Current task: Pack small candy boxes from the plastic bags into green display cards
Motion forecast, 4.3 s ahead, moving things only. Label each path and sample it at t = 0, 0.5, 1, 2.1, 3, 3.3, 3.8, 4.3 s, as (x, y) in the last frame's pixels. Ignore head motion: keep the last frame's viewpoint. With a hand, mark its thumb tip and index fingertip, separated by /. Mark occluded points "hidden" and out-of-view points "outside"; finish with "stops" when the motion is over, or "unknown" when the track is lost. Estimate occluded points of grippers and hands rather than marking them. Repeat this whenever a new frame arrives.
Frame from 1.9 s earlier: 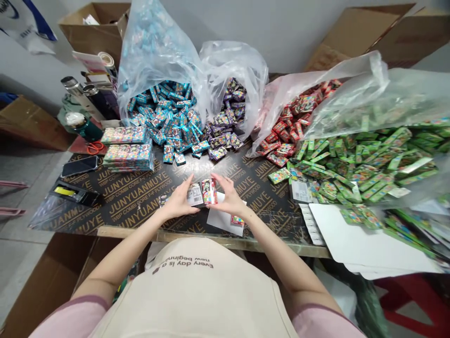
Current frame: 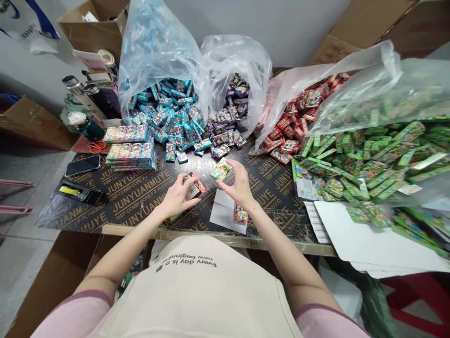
green display card: (184, 198) (185, 196) (183, 198) (182, 198) (197, 201) (204, 205) stops
small green candy box: (221, 170) (214, 178) (214, 178) (215, 176) (199, 175) hidden hidden hidden
left hand: (198, 199)/(198, 177) (198, 202)/(193, 169) (196, 206)/(191, 173) (194, 200)/(195, 182) (196, 180)/(193, 174) (194, 178)/(196, 181) (203, 183)/(202, 182) (199, 179)/(199, 179)
right hand: (217, 181)/(222, 162) (204, 195)/(204, 195) (204, 198)/(203, 201) (214, 187)/(218, 166) (209, 169)/(210, 165) (206, 176)/(211, 172) (211, 180)/(217, 174) (218, 179)/(215, 179)

